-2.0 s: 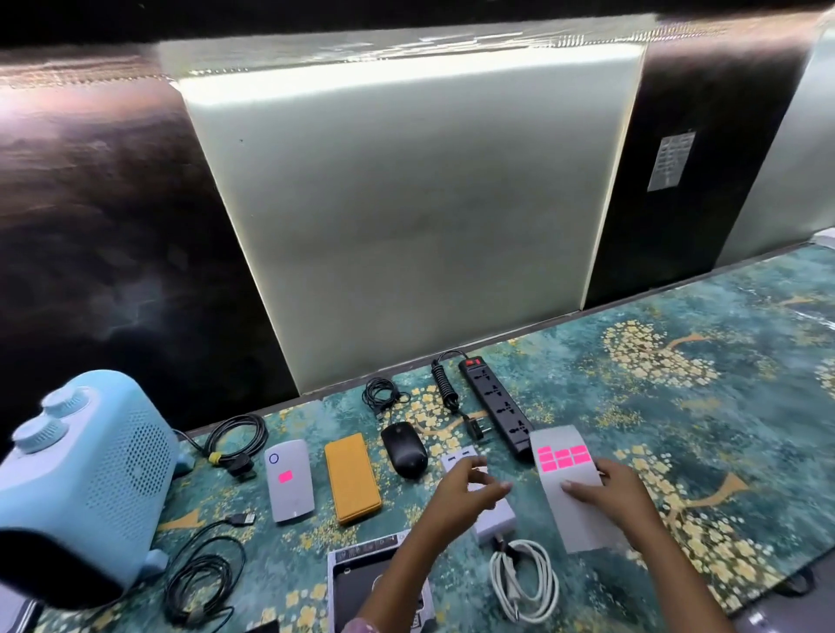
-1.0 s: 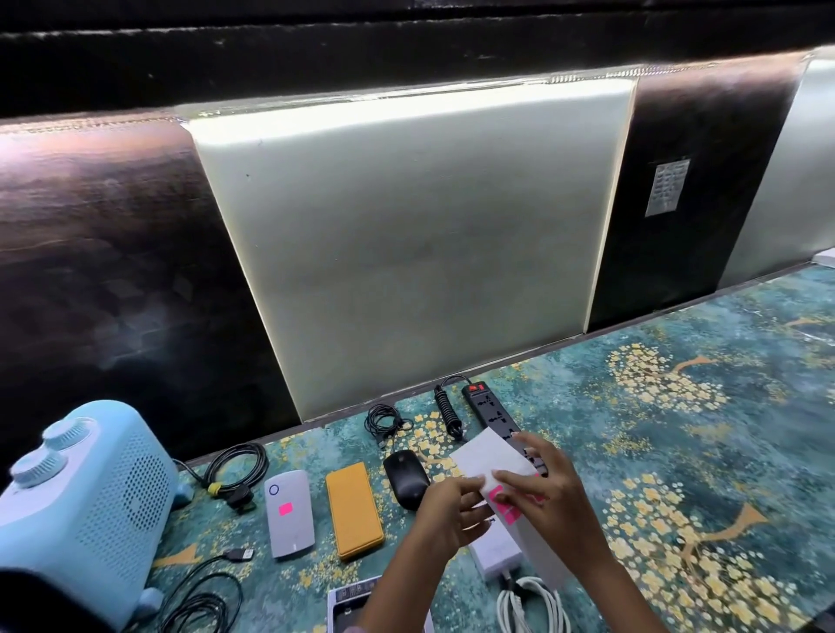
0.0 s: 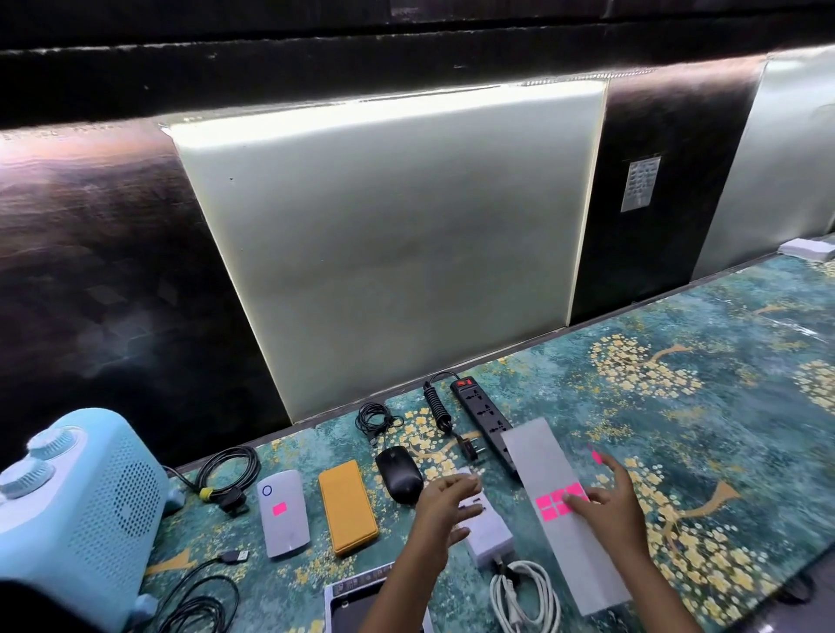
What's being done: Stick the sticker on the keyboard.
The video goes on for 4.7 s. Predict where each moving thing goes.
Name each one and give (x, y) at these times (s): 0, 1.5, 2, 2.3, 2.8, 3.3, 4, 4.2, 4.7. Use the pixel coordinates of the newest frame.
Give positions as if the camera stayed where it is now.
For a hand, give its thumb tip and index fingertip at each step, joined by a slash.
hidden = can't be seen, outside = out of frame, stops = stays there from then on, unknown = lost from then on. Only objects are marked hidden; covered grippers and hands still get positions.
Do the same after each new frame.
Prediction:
small pink sticker: (596, 457) hidden hidden hidden outside outside outside hidden hidden
left hand: (474, 477)/(477, 482) outside outside outside outside outside outside outside outside
right hand: (561, 499)/(591, 460) outside outside outside outside outside outside outside outside

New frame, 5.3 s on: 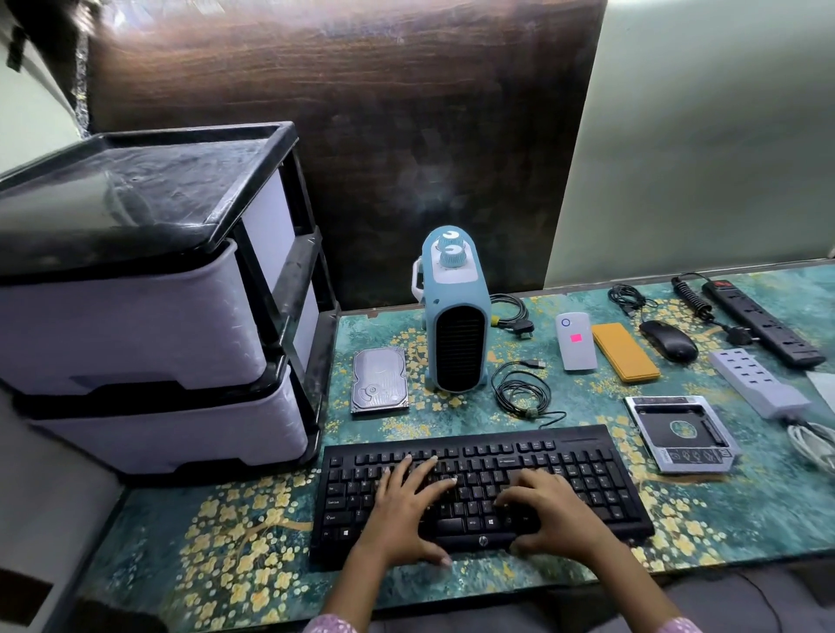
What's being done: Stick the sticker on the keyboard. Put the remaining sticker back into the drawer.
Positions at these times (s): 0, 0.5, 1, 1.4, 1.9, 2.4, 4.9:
white backing sheet with pink stickers: (826, 389) (826, 389) (826, 389) outside (834, 374) (585, 380) (124, 466)
black keyboard: (480, 493) (464, 476) stops
lavender plastic drawer: (176, 435) (176, 435) (176, 435) (176, 435) (176, 435) (176, 435) (230, 470)
left hand: (459, 545)/(455, 473) (558, 426)/(564, 416) (724, 390)/(730, 383) (734, 399)/(755, 393) (701, 393)/(716, 383) (562, 374)/(552, 365) (78, 521)/(106, 498)
right hand: (506, 539)/(493, 499) (651, 438)/(648, 428) outside outside outside (571, 396)/(571, 373) (191, 444)/(172, 442)

